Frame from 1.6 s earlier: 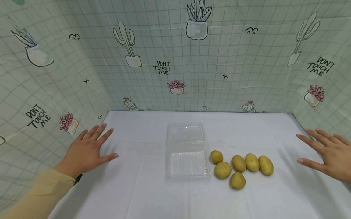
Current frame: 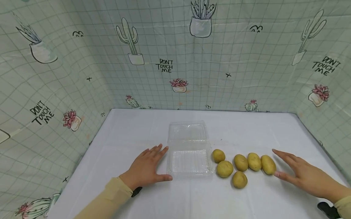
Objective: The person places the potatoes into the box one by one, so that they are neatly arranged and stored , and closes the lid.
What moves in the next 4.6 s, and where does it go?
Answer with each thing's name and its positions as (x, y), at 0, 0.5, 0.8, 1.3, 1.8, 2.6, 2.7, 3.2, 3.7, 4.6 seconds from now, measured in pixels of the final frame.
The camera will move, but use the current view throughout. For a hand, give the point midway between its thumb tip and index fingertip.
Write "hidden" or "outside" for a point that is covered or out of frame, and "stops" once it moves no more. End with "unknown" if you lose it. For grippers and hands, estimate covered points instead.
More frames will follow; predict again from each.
long oval yellow potato: (268, 165) (268, 165) (268, 165) (268, 164) (268, 165) (276, 155) (272, 151) (234, 142) (203, 141) (183, 151)
right hand: (272, 159) (268, 164) (266, 163) (264, 163) (264, 163) (272, 154) (268, 151) (232, 143) (202, 141) (182, 150)

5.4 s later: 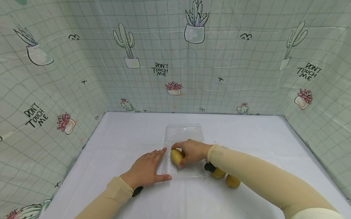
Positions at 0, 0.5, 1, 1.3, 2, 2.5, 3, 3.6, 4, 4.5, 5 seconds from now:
right hand: (176, 157) (176, 158) (176, 157) (176, 156) (176, 155) (176, 154) (184, 147) (224, 143) (242, 146) (246, 157) (244, 160)

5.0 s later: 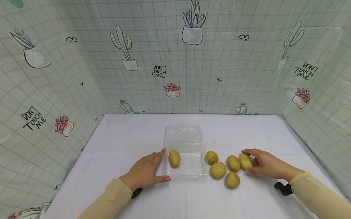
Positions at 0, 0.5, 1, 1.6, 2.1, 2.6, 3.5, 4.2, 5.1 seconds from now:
pale oval yellow potato: (246, 162) (246, 162) (246, 162) (247, 152) (231, 146) (208, 145) (187, 153) (185, 157) (184, 157)
right hand: (243, 160) (243, 161) (243, 161) (244, 152) (229, 147) (207, 146) (187, 153) (184, 157) (183, 157)

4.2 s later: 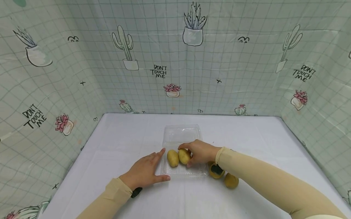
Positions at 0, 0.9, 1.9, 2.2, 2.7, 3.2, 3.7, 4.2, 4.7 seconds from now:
right hand: (184, 157) (183, 157) (183, 157) (183, 157) (183, 157) (186, 148) (204, 139) (227, 148) (231, 160)

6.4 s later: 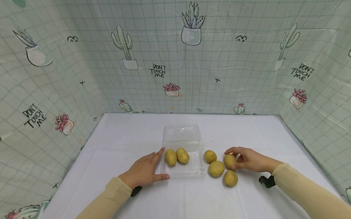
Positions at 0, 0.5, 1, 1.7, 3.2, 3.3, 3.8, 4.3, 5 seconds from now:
short oval darker yellow potato: (230, 161) (230, 161) (230, 159) (221, 146) (195, 152) stops
right hand: (228, 159) (228, 159) (228, 158) (219, 147) (194, 153) stops

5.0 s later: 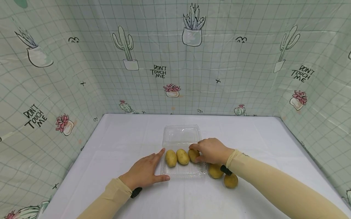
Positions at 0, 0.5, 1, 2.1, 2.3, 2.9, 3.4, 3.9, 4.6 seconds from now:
right hand: (194, 154) (194, 155) (195, 155) (202, 145) (206, 146) (214, 150) (224, 157) (227, 167) (228, 177)

